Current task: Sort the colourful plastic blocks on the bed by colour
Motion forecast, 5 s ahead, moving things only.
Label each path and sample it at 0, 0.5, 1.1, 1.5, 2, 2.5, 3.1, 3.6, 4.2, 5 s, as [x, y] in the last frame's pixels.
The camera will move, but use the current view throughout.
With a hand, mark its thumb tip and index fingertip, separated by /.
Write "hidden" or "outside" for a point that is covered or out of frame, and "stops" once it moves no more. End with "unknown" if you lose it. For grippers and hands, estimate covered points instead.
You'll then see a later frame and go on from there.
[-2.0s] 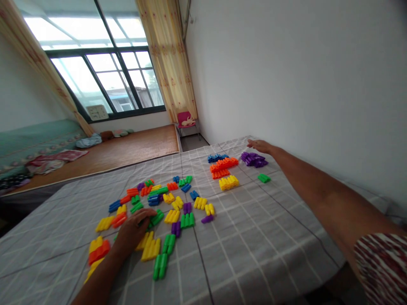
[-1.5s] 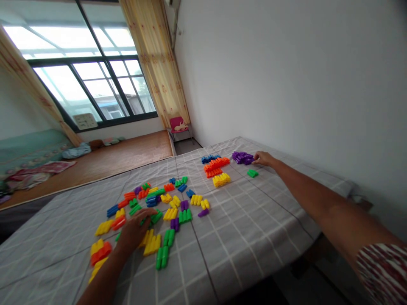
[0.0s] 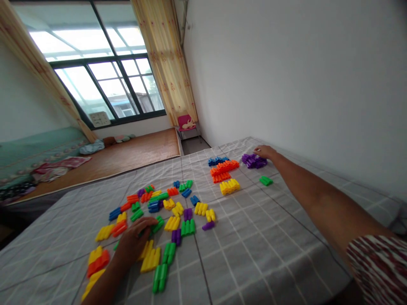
left hand: [151, 227]/[157, 223] [151, 226]/[157, 223] [152, 226]/[157, 223] [151, 226]/[157, 223] [152, 226]/[157, 224] [152, 227]/[158, 224] [152, 227]/[158, 224] [149, 222]/[155, 218] [129, 216]/[134, 211] [131, 221]/[135, 223]

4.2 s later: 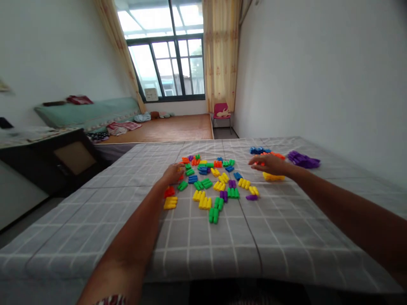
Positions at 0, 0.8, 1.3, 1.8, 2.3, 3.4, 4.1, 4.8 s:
green plastic block: [226, 164] [226, 164] [218, 162] [228, 163] [235, 161] [315, 174] stops
left hand: [184, 169]/[186, 167] [186, 173]/[186, 176] [185, 173]/[187, 174] [185, 173]/[187, 173] [185, 173]/[186, 172] [186, 172]/[187, 173] [173, 172]/[178, 170] [175, 173]/[180, 171]
right hand: [253, 168]/[250, 167] [212, 166]/[207, 165] [220, 163]/[216, 162] [235, 162]/[234, 162] [239, 167]/[234, 159] [320, 162]/[314, 153] [201, 170]/[197, 169] [202, 173]/[203, 172]

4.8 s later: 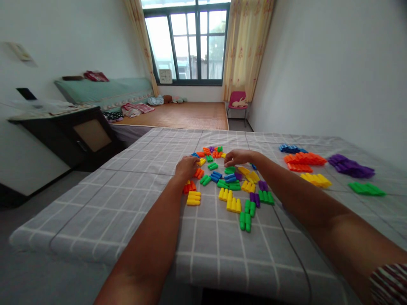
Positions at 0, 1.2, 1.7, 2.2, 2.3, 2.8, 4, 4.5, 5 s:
green plastic block: [234, 186] [253, 168] [342, 149] [380, 181] [383, 182] [376, 186] [389, 190] stops
green plastic block: [219, 149] [219, 149] [219, 149] [219, 149] [219, 149] [219, 149] [219, 149] [220, 149] [245, 150]
left hand: [196, 163]/[200, 161] [197, 162]/[200, 160] [197, 160]/[198, 159] [197, 160]/[196, 159] [197, 160]/[196, 159] [198, 160]/[199, 160] [187, 153]/[190, 151] [191, 158]/[194, 157] [193, 158]/[195, 158]
right hand: [226, 166]/[226, 166] [260, 171]/[251, 166] [345, 152]/[344, 143] [392, 181]/[395, 182] [392, 182]/[394, 183] [387, 187]/[389, 188] [251, 161]/[249, 158] [224, 150]/[218, 145] [245, 147]/[242, 141]

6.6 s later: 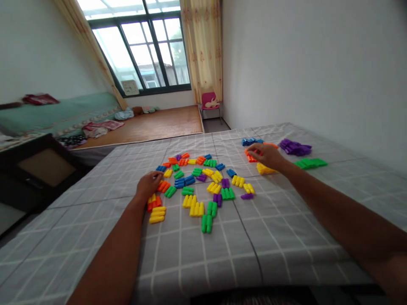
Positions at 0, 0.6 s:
right hand: [251, 153]/[249, 152] [209, 168]/[211, 163]

